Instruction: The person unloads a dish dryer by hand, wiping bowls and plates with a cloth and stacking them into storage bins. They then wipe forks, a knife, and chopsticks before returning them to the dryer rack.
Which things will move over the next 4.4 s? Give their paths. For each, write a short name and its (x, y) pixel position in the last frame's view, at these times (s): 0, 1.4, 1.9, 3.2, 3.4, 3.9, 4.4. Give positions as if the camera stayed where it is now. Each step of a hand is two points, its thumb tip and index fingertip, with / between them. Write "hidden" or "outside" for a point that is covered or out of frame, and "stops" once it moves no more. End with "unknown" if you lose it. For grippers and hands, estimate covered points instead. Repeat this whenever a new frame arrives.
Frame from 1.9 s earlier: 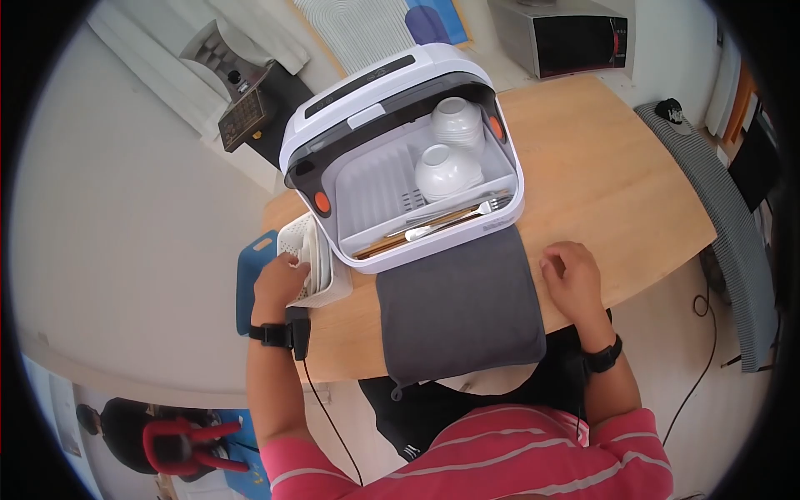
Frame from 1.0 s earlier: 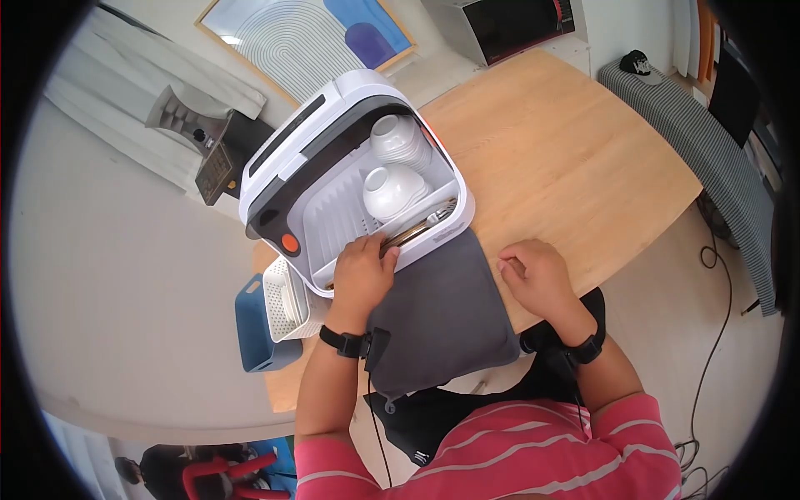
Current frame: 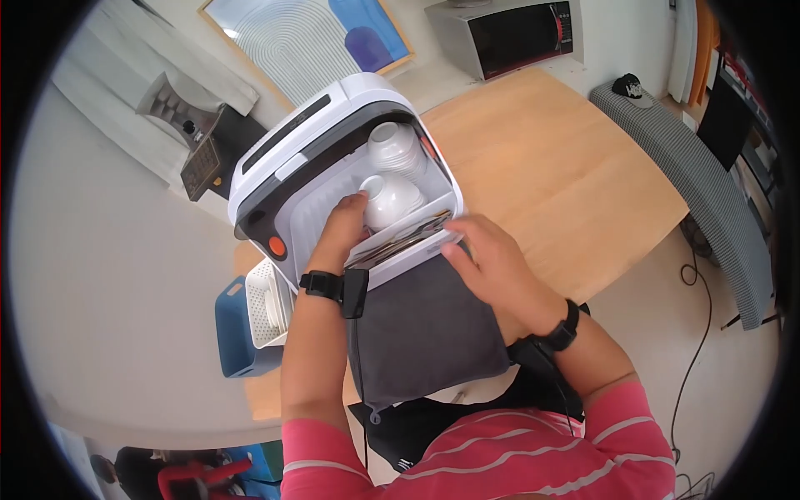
stack of round white bowls: (390, 200) (357, 190) (381, 321) (225, 336) (239, 334) (245, 339) (244, 344)
left hand: (362, 191)/(360, 199) (326, 197)/(329, 192) (354, 318)/(382, 304) (216, 344)/(216, 339) (229, 341)/(228, 339) (241, 349)/(237, 350) (255, 351)/(257, 347)
right hand: (448, 247)/(452, 228) (347, 190)/(369, 153) (412, 342)/(385, 343) (491, 267)/(491, 255) (494, 262)/(493, 255) (491, 263)/(491, 258) (444, 246)/(448, 232)

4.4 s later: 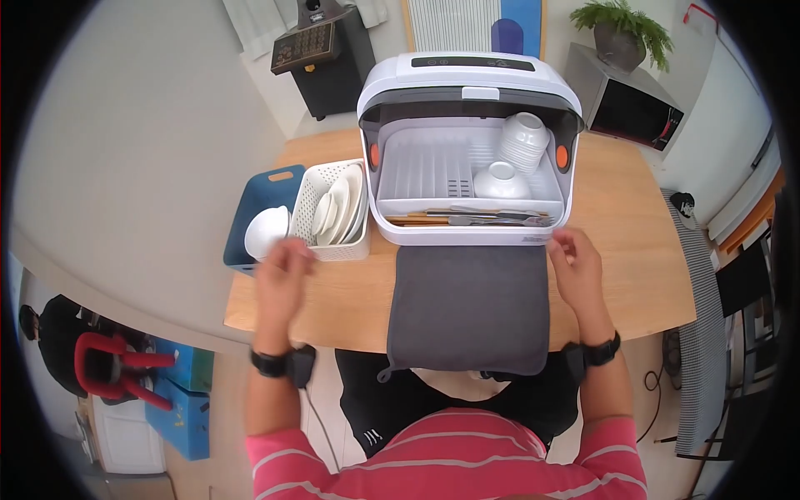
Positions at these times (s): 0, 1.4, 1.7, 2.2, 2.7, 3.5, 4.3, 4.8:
stack of round white bowls: (501, 181) (497, 150) (404, 275) (304, 265) (262, 229) (270, 230) stops
left hand: (303, 250)/(306, 246) (399, 308)/(398, 299) (370, 297)/(389, 295) (282, 267)/(279, 245) (241, 236)/(243, 231) (255, 223)/(267, 212) (365, 296)/(372, 286) (364, 305)/(376, 287)
right hand: (552, 242)/(556, 233) (489, 159)/(515, 134) (435, 297)/(423, 281) (452, 321)/(452, 304) (571, 286)/(576, 277) (574, 285)/(578, 281) (568, 279)/(578, 265) (514, 152)/(511, 103)

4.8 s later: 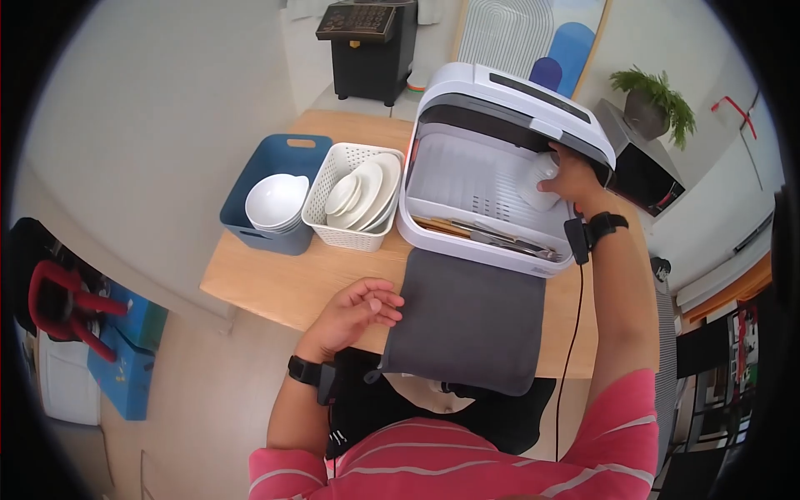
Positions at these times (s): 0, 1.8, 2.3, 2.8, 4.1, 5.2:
stack of small square white dishes: (541, 181) (536, 189) (539, 190) (537, 179) (526, 171) (520, 172)
right hand: (543, 187)/(551, 142) (553, 178)/(543, 148) (557, 176)/(541, 151) (561, 177)/(547, 154) (529, 186)/(531, 157) (534, 174)/(533, 155)

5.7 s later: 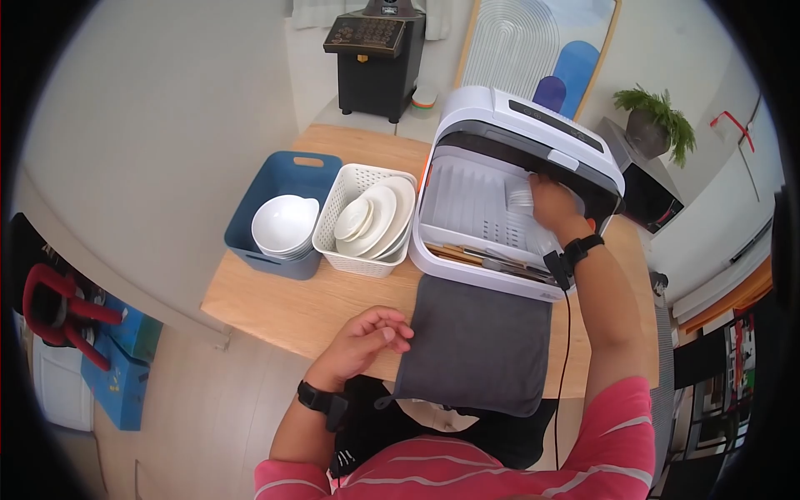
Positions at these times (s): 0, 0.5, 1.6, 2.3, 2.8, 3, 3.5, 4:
stack of small square white dishes: (522, 197) (487, 316) (281, 214) stops
small square white dishes: hidden (546, 203) (546, 203) (546, 203) (546, 203) (545, 202) (531, 188) (572, 246)
left hand: (390, 332)/(402, 318) (416, 350)/(414, 310) (271, 208)/(261, 219) (391, 201)/(379, 183) (535, 203)/(517, 194) (537, 203)/(525, 201) (519, 189)/(513, 166) (547, 245)/(570, 237)
right hand: (542, 201)/(533, 183) (490, 313)/(491, 285) (569, 352)/(575, 344) (570, 355)/(575, 351) (571, 358)/(574, 357) stops

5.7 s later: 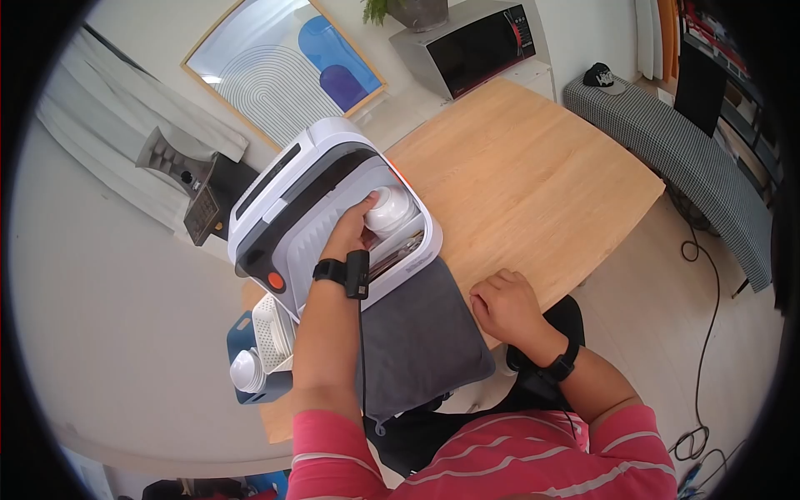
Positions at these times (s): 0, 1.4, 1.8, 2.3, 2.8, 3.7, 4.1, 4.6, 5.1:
small square white dishes: (389, 207) (395, 342) (379, 349) (387, 349) (389, 348) stops
short stack of small square white dishes: (392, 219) (394, 318) (377, 325) stops
left hand: (376, 190)/(379, 200) (402, 358)/(410, 346) (389, 365)/(341, 328) (355, 337)/(363, 319) (363, 336)/(366, 316) (407, 362)/(360, 340) (407, 364)/(358, 337) (404, 363)/(361, 329) (404, 361)/(353, 331)
right hand: (476, 299)/(478, 296) (416, 274)/(384, 297) (388, 325)/(379, 303) (384, 323)/(388, 297) (413, 359)/(396, 298) (412, 362)/(394, 301) (411, 359)/(387, 296) (421, 335)/(373, 298) (418, 338)/(393, 296)

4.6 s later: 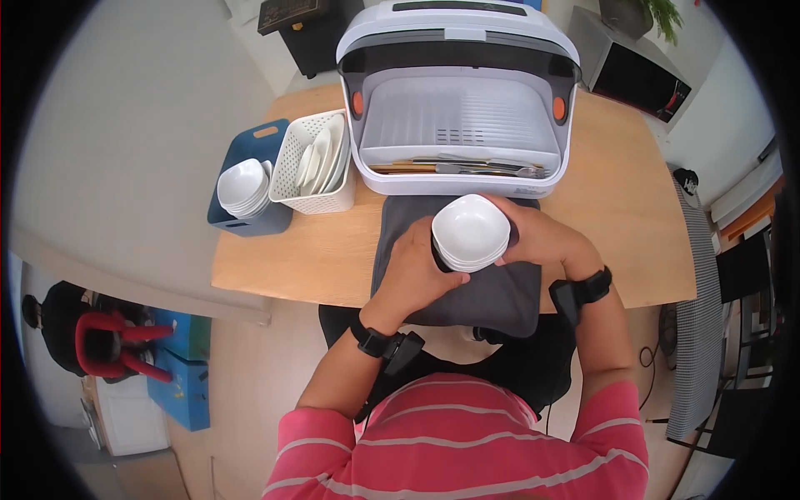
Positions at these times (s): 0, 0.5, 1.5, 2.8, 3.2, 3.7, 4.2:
small square white dishes: (470, 251) (466, 247) (466, 250) (321, 208) (230, 179) stops
short stack of small square white dishes: (471, 230) (469, 227) (469, 227) (290, 200) (215, 166) (228, 166) (228, 165)
left hand: (464, 278)/(438, 215) (467, 277)/(427, 211) (439, 230)/(432, 217) (281, 205)/(306, 192) (207, 173)/(219, 176) (220, 174)/(226, 184) (350, 248)/(352, 243)
right hand: (500, 261)/(477, 192) (499, 262)/(499, 205) (499, 223)/(499, 207) (456, 259)/(450, 215) (486, 289)/(479, 262) (529, 271)/(537, 250) (529, 271)/(538, 253)

